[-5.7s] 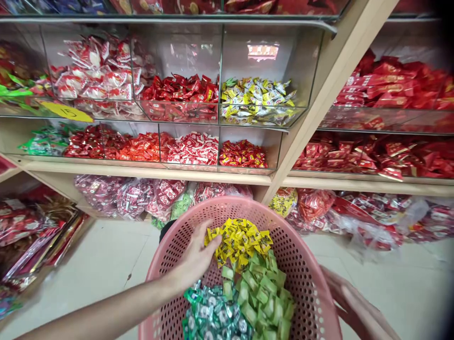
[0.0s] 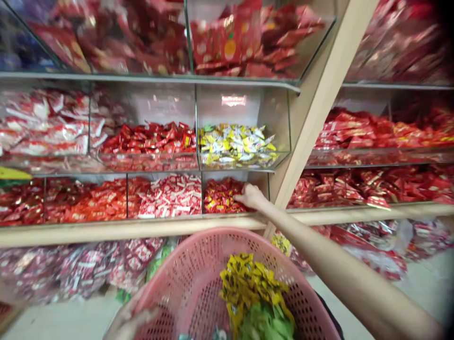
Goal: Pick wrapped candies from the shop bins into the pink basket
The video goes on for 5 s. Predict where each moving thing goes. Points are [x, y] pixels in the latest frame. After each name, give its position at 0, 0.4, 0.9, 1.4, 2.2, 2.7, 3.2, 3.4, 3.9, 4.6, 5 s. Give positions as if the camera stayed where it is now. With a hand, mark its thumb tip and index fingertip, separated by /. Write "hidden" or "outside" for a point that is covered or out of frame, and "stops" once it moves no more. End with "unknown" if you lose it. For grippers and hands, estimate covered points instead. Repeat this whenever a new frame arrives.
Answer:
pink perforated plastic basket: [228, 307] [234, 324] [234, 320] [224, 312] [234, 315] [230, 307] [227, 306] [226, 299] [229, 298] [231, 303] [231, 308]
small red and yellow wrapped candy: hidden hidden [231, 224] [212, 279] stops
small red and yellow wrapped candy: hidden hidden hidden hidden hidden [232, 208] [215, 272] stops
left hand: [159, 304]/[161, 281] [163, 304]/[161, 278] [164, 305]/[164, 278] [160, 309]/[164, 280] [165, 307]/[168, 278] [165, 307]/[172, 283] [163, 308]/[166, 278] [161, 306]/[164, 278] [161, 304]/[162, 277] [161, 304]/[163, 278] [164, 304]/[168, 281]
right hand: [235, 198]/[242, 195] [235, 201]/[240, 195] [234, 230]/[236, 226] [210, 283]/[212, 274] [233, 193]/[228, 194] [231, 216]/[230, 207] [217, 269]/[215, 269] [214, 272]/[212, 266] [235, 202]/[228, 196] [236, 192]/[236, 195] [222, 249]/[223, 255]

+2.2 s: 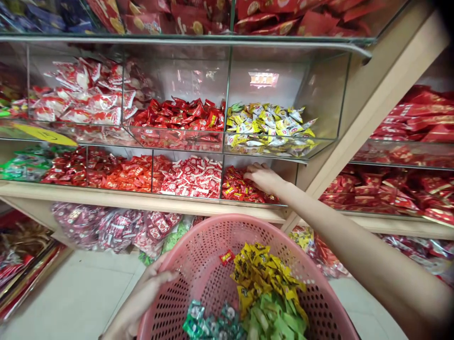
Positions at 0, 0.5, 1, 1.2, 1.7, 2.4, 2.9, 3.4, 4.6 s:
pink perforated plastic basket: [243, 295] [239, 288] [236, 285] [235, 279] [238, 279] [239, 283] [240, 288] [239, 290] [237, 280]
small red and yellow wrapped candy: hidden [253, 195] [226, 254] stops
small red and yellow wrapped candy: hidden hidden hidden hidden hidden hidden [234, 237] [232, 246] [232, 246]
right hand: [253, 181]/[247, 182] [250, 203]/[250, 194] [228, 251]/[226, 250] [225, 253]/[223, 248] [254, 190]/[246, 184] [257, 180]/[256, 183] [236, 234]/[236, 239] [224, 277]/[227, 276] [254, 197]/[254, 194]

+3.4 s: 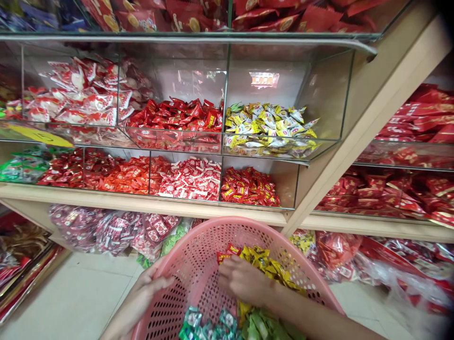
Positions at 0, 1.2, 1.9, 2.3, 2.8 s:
pink perforated plastic basket: [238, 297] [236, 285] [237, 291] [235, 288] hidden
small red and yellow wrapped candy: hidden [255, 192] [231, 246] [228, 250] [232, 256]
left hand: [177, 276]/[182, 259] [173, 273]/[175, 252] [175, 271]/[171, 251] [173, 272]/[170, 253] unknown
right hand: [223, 282]/[226, 281] [254, 199]/[254, 196] [238, 250]/[228, 244] [229, 252]/[224, 245] [262, 180]/[262, 176]

